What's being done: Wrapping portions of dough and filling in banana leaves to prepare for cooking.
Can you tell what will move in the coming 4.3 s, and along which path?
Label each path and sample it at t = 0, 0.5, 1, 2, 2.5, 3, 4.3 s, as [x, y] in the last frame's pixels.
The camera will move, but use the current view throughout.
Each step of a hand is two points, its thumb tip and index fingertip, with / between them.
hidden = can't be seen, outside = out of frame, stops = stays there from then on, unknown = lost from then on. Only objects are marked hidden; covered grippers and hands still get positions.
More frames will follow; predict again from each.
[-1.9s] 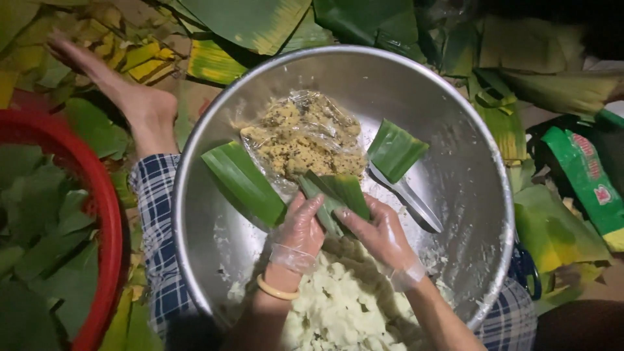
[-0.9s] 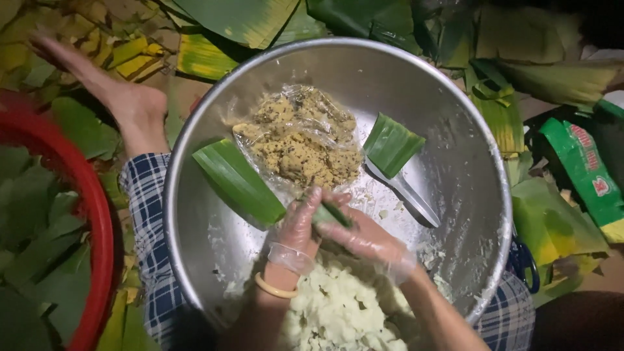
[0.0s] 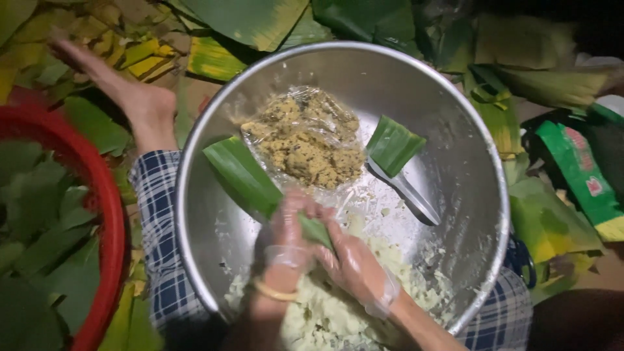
small square banana leaf piece: [394, 146] [394, 146] [394, 146] [399, 160] [408, 165] [403, 161] [318, 160]
left hand: [292, 193]/[304, 203] [141, 45]/[75, 50] [389, 155]/[379, 114] [372, 150]/[378, 141] [359, 148]/[350, 119] [377, 156]/[387, 148] [331, 171]/[354, 159]
right hand: [316, 250]/[318, 219] [399, 301]/[395, 293] [377, 315]/[372, 316] [384, 311]/[383, 297] [392, 302]/[395, 304] [408, 305]/[403, 295] [380, 251]/[377, 204]

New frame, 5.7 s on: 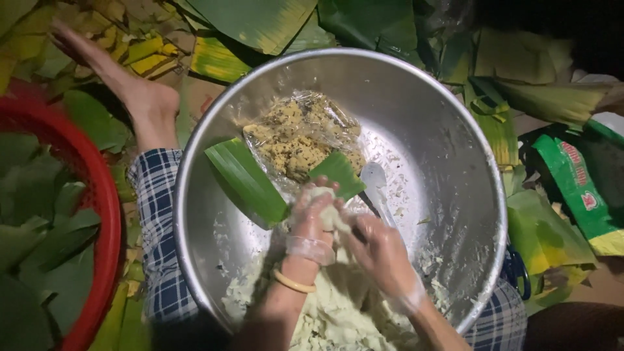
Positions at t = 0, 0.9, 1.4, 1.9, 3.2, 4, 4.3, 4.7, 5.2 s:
small square banana leaf piece: [338, 173] [333, 178] [334, 185] [408, 157] [376, 152] stops
portion of white dough: [327, 208] [281, 189] [284, 181] [282, 192] [299, 189] [341, 185] [357, 193] [334, 200] [360, 205]
left hand: [330, 196]/[319, 176] [285, 175]/[281, 157] [248, 164]/[270, 151] [276, 175]/[272, 153] [287, 162]/[297, 157] [328, 171]/[324, 153] [242, 138]/[259, 129] [311, 182]/[332, 168] [320, 168]/[324, 158]
right hand: [343, 242]/[337, 227] [343, 183]/[349, 155] [391, 184]/[391, 155] [416, 165]/[416, 142] [304, 203]/[301, 189] [342, 190]/[345, 177] [361, 194]/[363, 172] [353, 209]/[366, 164] [359, 202]/[352, 180]

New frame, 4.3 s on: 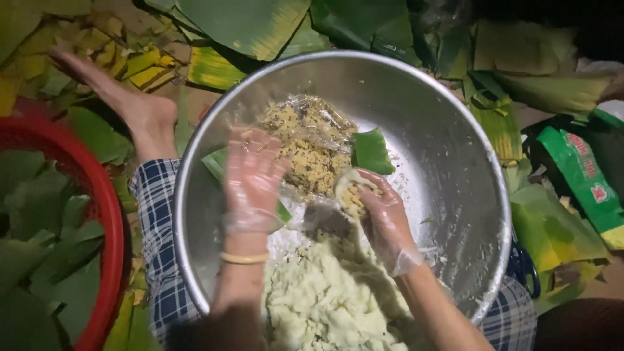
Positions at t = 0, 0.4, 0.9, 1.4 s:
portion of white dough: [353, 193] [332, 201] [357, 205] [345, 218]
left hand: [236, 143]/[254, 133] [308, 184]/[328, 169] [314, 169]/[320, 160] [335, 196]/[346, 190]
right hand: [357, 194]/[359, 172] [348, 209]/[360, 164] [355, 202]/[348, 180] [336, 226]/[340, 188]

